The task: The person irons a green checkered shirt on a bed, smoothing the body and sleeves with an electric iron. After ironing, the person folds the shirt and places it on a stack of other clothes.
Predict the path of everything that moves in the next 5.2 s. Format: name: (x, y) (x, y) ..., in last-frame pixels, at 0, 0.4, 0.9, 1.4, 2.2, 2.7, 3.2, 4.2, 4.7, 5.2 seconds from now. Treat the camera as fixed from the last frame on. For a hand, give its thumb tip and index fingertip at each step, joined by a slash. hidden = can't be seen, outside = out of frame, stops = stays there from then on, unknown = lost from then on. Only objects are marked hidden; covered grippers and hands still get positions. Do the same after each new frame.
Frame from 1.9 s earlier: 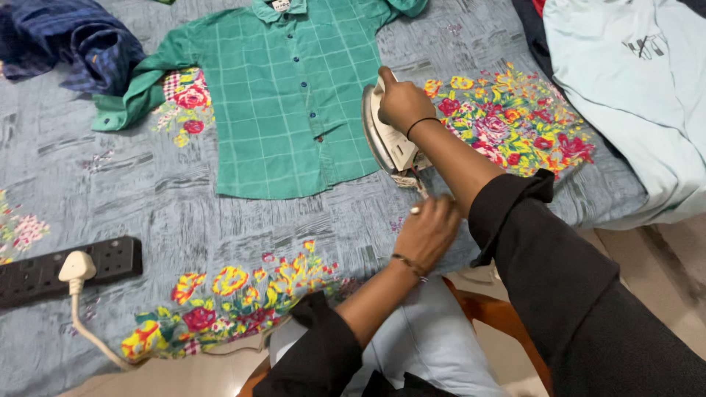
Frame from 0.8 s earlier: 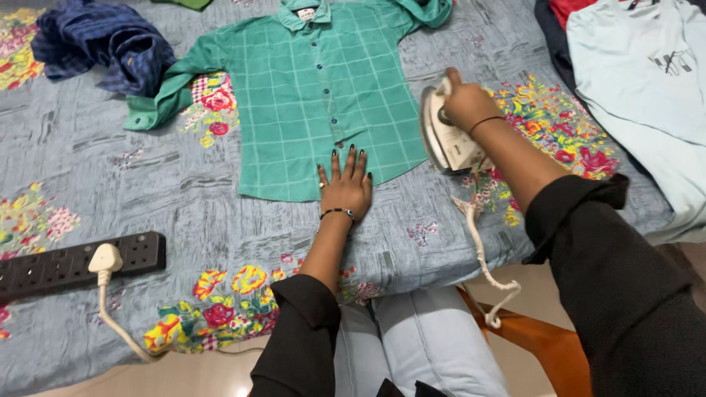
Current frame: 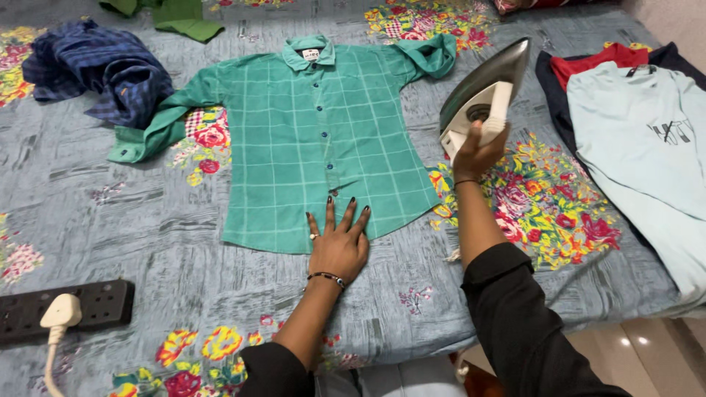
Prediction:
white and steel electric iron: (481, 101) (470, 107) (467, 105) (458, 122) stops
green checkered shirt: (321, 143) (321, 143) (321, 143) (321, 143) (327, 137) (325, 127) (312, 128) (328, 139) stops
left hand: (361, 236)/(367, 208) (363, 232)/(368, 207) (367, 236)/(371, 210) (364, 236)/(365, 209) (163, 136)/(145, 130) (268, 135)/(268, 125) (218, 141)/(201, 135) (243, 121)/(248, 124) (247, 93)/(248, 99) (241, 100)/(236, 104)
right hand: (476, 121)/(489, 117) (464, 134)/(478, 133) (457, 136)/(488, 127) (378, 138)/(406, 125) (320, 134)/(326, 131) (316, 140)/(319, 144) (285, 147)/(294, 149) (316, 144)/(328, 118) (368, 103)/(366, 100) (367, 135)/(362, 129)

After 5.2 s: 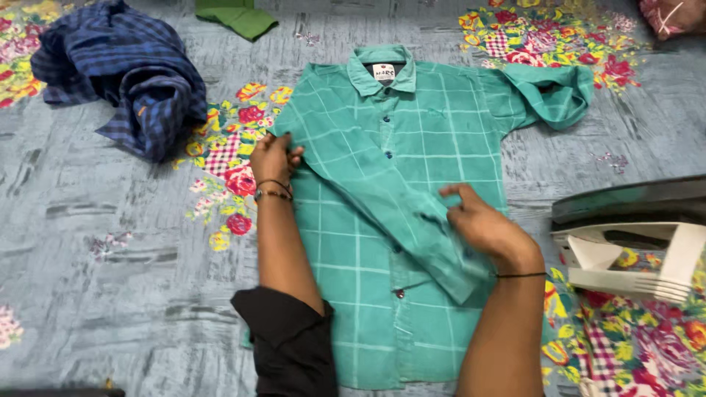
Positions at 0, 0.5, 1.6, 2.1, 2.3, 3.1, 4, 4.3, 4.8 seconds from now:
left hand: (286, 135)/(281, 139) (272, 139)/(270, 128) (273, 143)/(268, 129) (276, 135)/(262, 129) (296, 142)/(274, 125) (299, 144)/(277, 122) (320, 134)/(311, 120) (319, 137)/(312, 123) (312, 138)/(312, 128)
right hand: (454, 214)/(444, 198) (335, 78)/(345, 85) (305, 72)/(310, 67) (296, 73)/(299, 73) (286, 109)/(289, 83) (307, 144)/(304, 116) (435, 298)/(429, 266) (455, 281)/(447, 263) (426, 278)/(433, 256)

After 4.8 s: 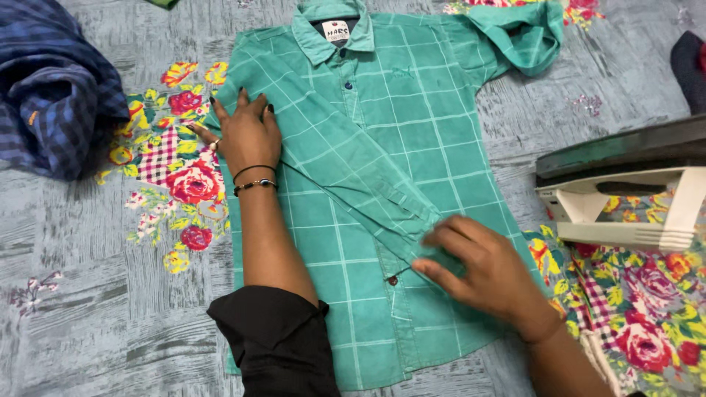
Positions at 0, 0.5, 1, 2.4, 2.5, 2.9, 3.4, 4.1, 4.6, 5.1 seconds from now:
white and steel electric iron: (624, 183) (624, 183) (624, 183) (624, 183) (636, 180) (544, 127) (403, 219) (394, 201) (346, 143) (333, 132)
left hand: (268, 113)/(267, 100) (279, 62)/(268, 42) (287, 72)/(262, 44) (464, 270)/(447, 230) (465, 272)/(448, 232) (455, 270)/(453, 246) (456, 271)/(445, 249) (456, 269)/(444, 249) (460, 267)/(445, 245) (434, 260)/(433, 241)
right hand: (418, 266)/(422, 240) (383, 254)/(377, 210) (388, 248)/(382, 203) (628, 245)/(704, 227) (594, 242)/(618, 226) (560, 154)/(591, 147) (377, 221)/(390, 201) (377, 211)/(388, 186) (310, 134)/(321, 116) (294, 119)/(306, 102)

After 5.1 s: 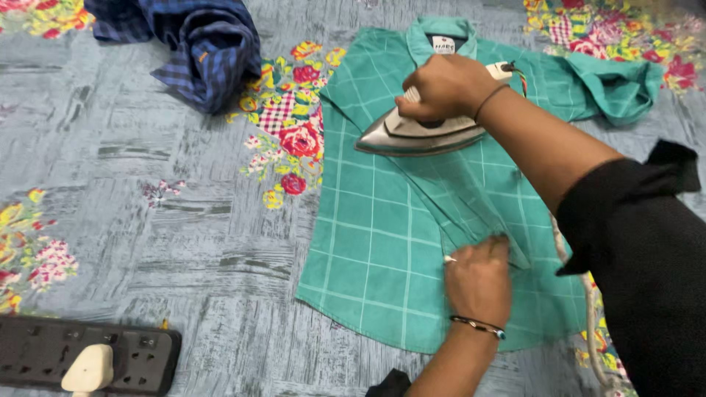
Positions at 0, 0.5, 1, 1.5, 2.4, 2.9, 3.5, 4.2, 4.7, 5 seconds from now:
white and steel electric iron: (428, 124) (417, 109) (412, 101) (388, 111) (346, 85) (367, 74) (378, 81) (374, 99) (344, 85) (335, 79)
left hand: (499, 256)/(500, 240) (478, 233)/(450, 201) (476, 234)/(448, 203) (483, 233)/(469, 201) (512, 235)/(481, 194) (490, 233)/(476, 206) (492, 234)/(470, 200) (501, 237)/(472, 200) (504, 239)/(480, 197) (507, 232)/(476, 195)
right hand: (402, 103)/(413, 92) (384, 84)/(399, 75) (388, 83)/(392, 53) (372, 72)/(358, 38) (328, 41)/(319, 9) (342, 26)/outside (365, 39)/(357, 8) (356, 58)/(345, 23) (328, 39)/(319, 12) (320, 32)/(320, 17)

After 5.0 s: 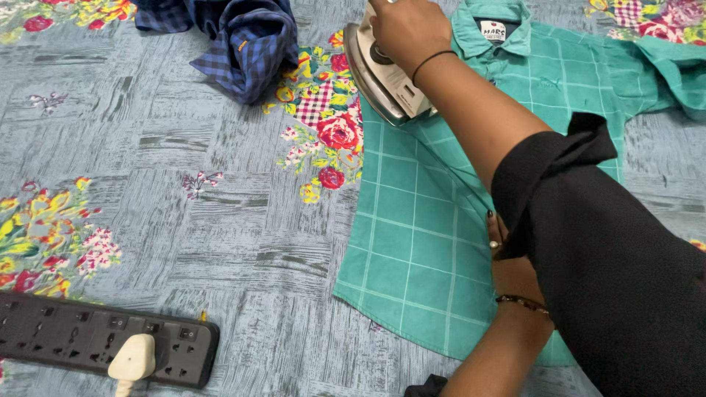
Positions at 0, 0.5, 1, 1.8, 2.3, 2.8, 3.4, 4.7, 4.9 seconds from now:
white and steel electric iron: (386, 71) (394, 63) (454, 94) (444, 75) (441, 54) (437, 82) (429, 100) (529, 195) (529, 198)
left hand: (574, 245)/(540, 202) (563, 261)/(536, 213) (571, 252)/(535, 207) (574, 248)/(534, 208) (561, 249)/(533, 212) (575, 258)/(536, 208) (572, 253)/(536, 208) (659, 296)/(632, 304) (625, 292)/(615, 295)
right hand: (376, 20)/(377, 4) (387, 14)/outside (445, 51)/(443, 8) (437, 26)/outside outside/(452, 3) (423, 38)/outside (413, 64)/(395, 27) (534, 180)/(533, 150) (540, 186)/(543, 158)

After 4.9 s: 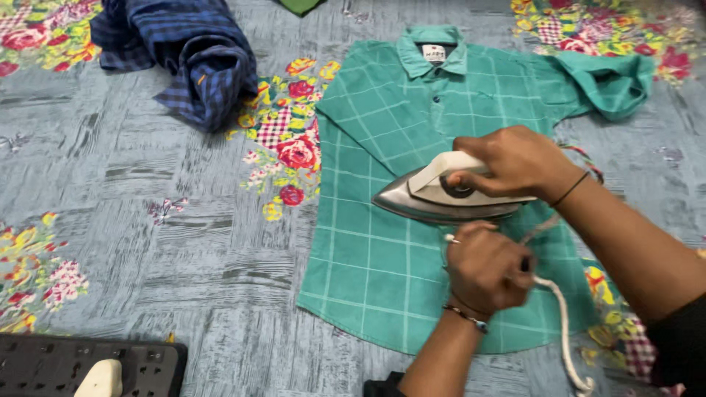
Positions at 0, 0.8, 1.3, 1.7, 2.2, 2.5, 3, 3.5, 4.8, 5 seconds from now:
white and steel electric iron: (455, 192) (460, 192) (475, 213) (488, 229) (536, 275) (561, 283) (507, 244) (553, 297) (461, 196) (459, 192)
left hand: (524, 259)/(521, 264) (409, 141)/(404, 129) (412, 172)/(410, 127) (424, 174)/(411, 129) (421, 186)/(413, 127) (421, 181)/(425, 124) (458, 213)/(443, 140) (461, 211)/(446, 140) (549, 332)/(505, 265) (552, 332)/(504, 264)
right hand: (459, 181)/(462, 158) (445, 157)/(452, 160) (462, 193)/(476, 190) (470, 203)/(489, 198) (538, 265)/(535, 247) (557, 267)/(569, 253) (493, 220)/(506, 216) (563, 294)/(573, 277) (473, 191)/(483, 165) (473, 197)/(485, 170)

